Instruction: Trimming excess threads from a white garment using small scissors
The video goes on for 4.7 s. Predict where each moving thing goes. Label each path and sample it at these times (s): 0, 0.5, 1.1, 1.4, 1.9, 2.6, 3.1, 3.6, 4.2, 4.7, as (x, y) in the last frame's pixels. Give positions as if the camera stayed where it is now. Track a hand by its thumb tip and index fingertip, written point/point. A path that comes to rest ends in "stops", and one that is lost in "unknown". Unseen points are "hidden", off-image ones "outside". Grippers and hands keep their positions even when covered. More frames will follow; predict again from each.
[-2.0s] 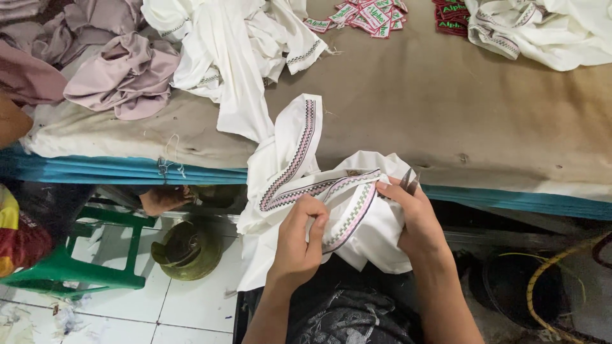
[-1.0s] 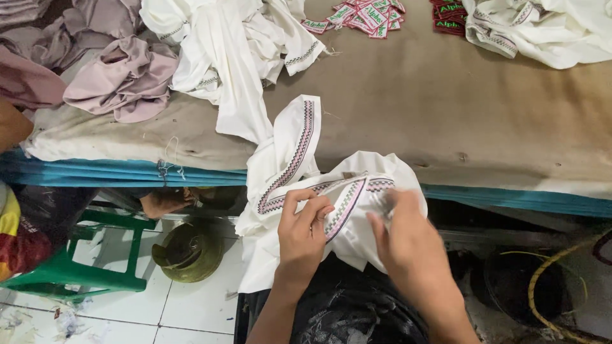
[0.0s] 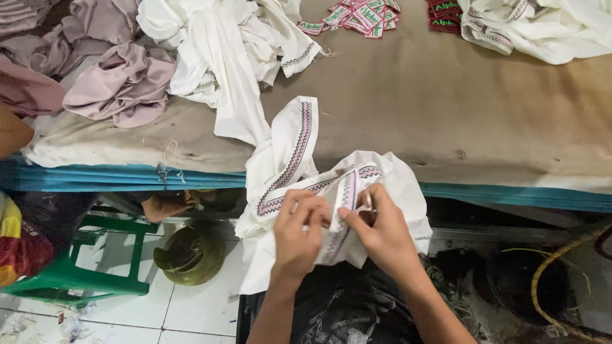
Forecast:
white garment with patterned trim: (327, 205) (327, 203) (332, 206) (334, 205) (333, 207) (333, 205) (325, 203) (323, 205) (313, 210) (317, 207)
small metal thread snips: (371, 207) (394, 199) (403, 197) (404, 201) (405, 200) (378, 210) (360, 213) (364, 205) (391, 186) (363, 211)
left hand: (319, 206)/(324, 206) (347, 223)/(342, 218) (333, 217)/(334, 221) (350, 222)/(351, 219) (332, 213)/(333, 211) (351, 219)/(350, 209) (342, 219)/(335, 201) (332, 217)/(339, 205) (328, 215)/(334, 199) (341, 217)/(336, 201)
right hand: (342, 210)/(366, 212) (362, 195)/(391, 207) (371, 192)/(398, 204) (372, 191)/(398, 209) (373, 192)/(399, 211) (375, 222)/(378, 197) (366, 224)/(365, 207) (364, 220)/(372, 201) (391, 204)/(383, 204) (366, 222)/(373, 216)

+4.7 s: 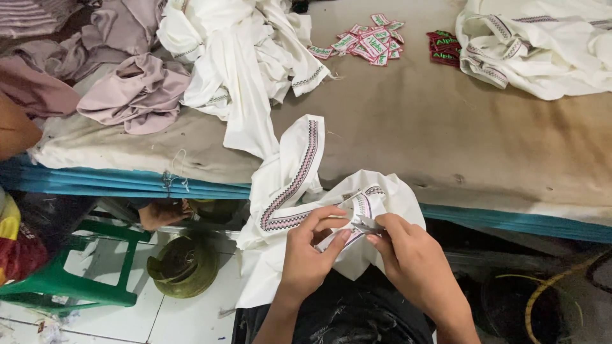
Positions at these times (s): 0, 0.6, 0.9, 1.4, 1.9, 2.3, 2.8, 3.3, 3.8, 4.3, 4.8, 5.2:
small metal thread snips: (370, 227) (373, 227) (366, 229) (365, 229) (372, 228) (370, 226) (366, 227) (366, 228) (391, 233) (379, 260) (374, 265) (394, 249)
left hand: (349, 232)/(346, 216) (349, 233)/(344, 215) (349, 234)/(344, 216) (348, 234)/(344, 217) (348, 233)/(343, 216) (347, 234)/(343, 217) (346, 234)/(342, 216) (346, 234)/(341, 215) (349, 236)/(341, 219) (350, 236)/(347, 224) (351, 241)/(352, 228) (349, 239)/(343, 220)
right hand: (372, 238)/(379, 232) (378, 235)/(384, 235) (369, 235)/(377, 233) (370, 236)/(375, 235) (372, 236)/(381, 234) (371, 234)/(378, 227) (370, 233)/(377, 226) (369, 234)/(375, 227) (373, 242)/(387, 232) (368, 234)/(362, 228) (373, 239)/(366, 237) (370, 233)/(374, 225)

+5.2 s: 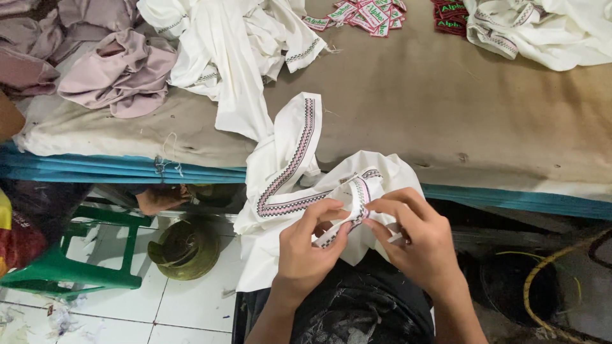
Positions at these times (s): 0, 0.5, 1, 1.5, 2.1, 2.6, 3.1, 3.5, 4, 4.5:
small metal thread snips: (395, 235) (391, 235) (434, 213) (438, 204) (442, 204) (435, 209) (429, 210) (375, 229) (392, 233) (389, 236)
left hand: (347, 225)/(340, 205) (346, 227)/(337, 201) (341, 250)/(338, 228) (340, 230)/(343, 236) (344, 239)/(343, 233) (327, 238)/(335, 236) (312, 220)/(319, 223) (324, 217)/(329, 225) (343, 231)/(340, 219) (343, 233)/(342, 240)
right hand: (369, 219)/(373, 210) (360, 223)/(367, 202) (403, 206)/(405, 216) (413, 197)/(413, 211) (414, 197)/(416, 210) (411, 201)/(411, 214) (405, 201)/(405, 213) (371, 242)/(383, 228) (360, 234)/(366, 233) (356, 239)/(365, 236)

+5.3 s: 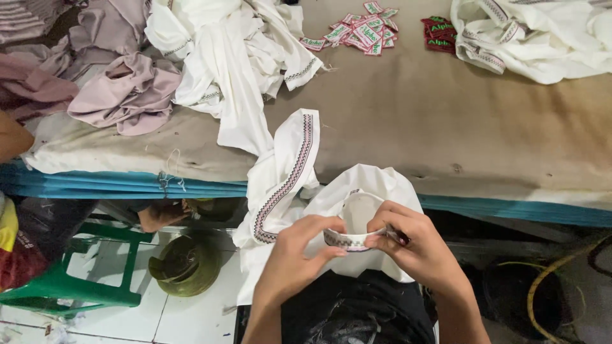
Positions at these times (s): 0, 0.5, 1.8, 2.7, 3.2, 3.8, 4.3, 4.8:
small metal thread snips: (395, 235) (389, 236) (357, 243) (356, 233) stops
left hand: (347, 252)/(343, 230) (317, 219)/(321, 224) (332, 220)/(336, 227) (345, 238)/(337, 215) stops
right hand: (363, 241)/(371, 241) (360, 240)/(368, 243) (354, 257)/(367, 242) (354, 249)/(360, 231) (357, 250)/(367, 237) (353, 247)/(373, 242) (357, 252)/(369, 240) (356, 245)/(364, 232)

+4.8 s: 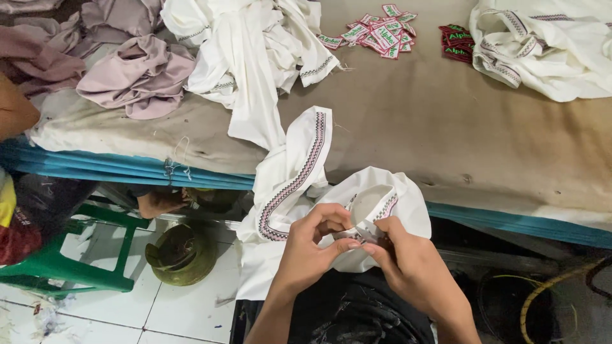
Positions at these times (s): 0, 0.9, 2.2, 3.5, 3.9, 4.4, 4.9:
small metal thread snips: (371, 237) (374, 238) (399, 243) (406, 246) (403, 243) (395, 235) (389, 238)
left hand: (361, 243)/(349, 217) (342, 218)/(345, 225) (289, 203)/(291, 182) (345, 245)/(344, 250) (328, 243)/(337, 245) (358, 259)/(352, 255) (340, 260)/(342, 261)
right hand: (369, 249)/(378, 236) (369, 251)/(385, 245) (368, 254)/(374, 245) (371, 250)/(375, 249) (372, 248)/(380, 246) (374, 236)/(384, 228) (370, 242)/(376, 234)

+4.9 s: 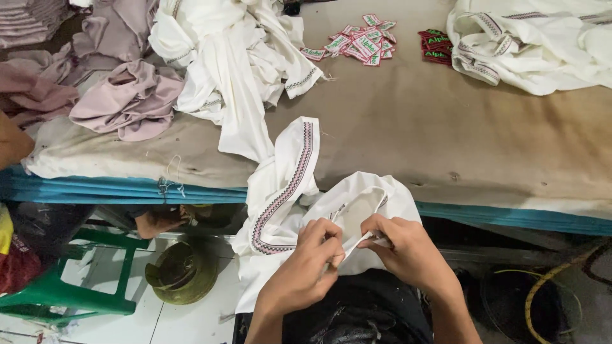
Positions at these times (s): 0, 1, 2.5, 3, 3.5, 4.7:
small metal thread snips: (381, 239) (406, 236) (351, 235) (401, 212) (398, 224) (358, 234)
left hand: (332, 264)/(333, 264) (341, 227)/(345, 230) (329, 223)/(332, 229) (318, 218)/(321, 226) (346, 236)/(352, 234) (342, 227)/(342, 224)
right hand: (362, 244)/(368, 236) (375, 237)/(384, 237) (350, 249)/(365, 247) (389, 223)/(400, 207) (373, 229)/(375, 239) (354, 252)/(363, 234)

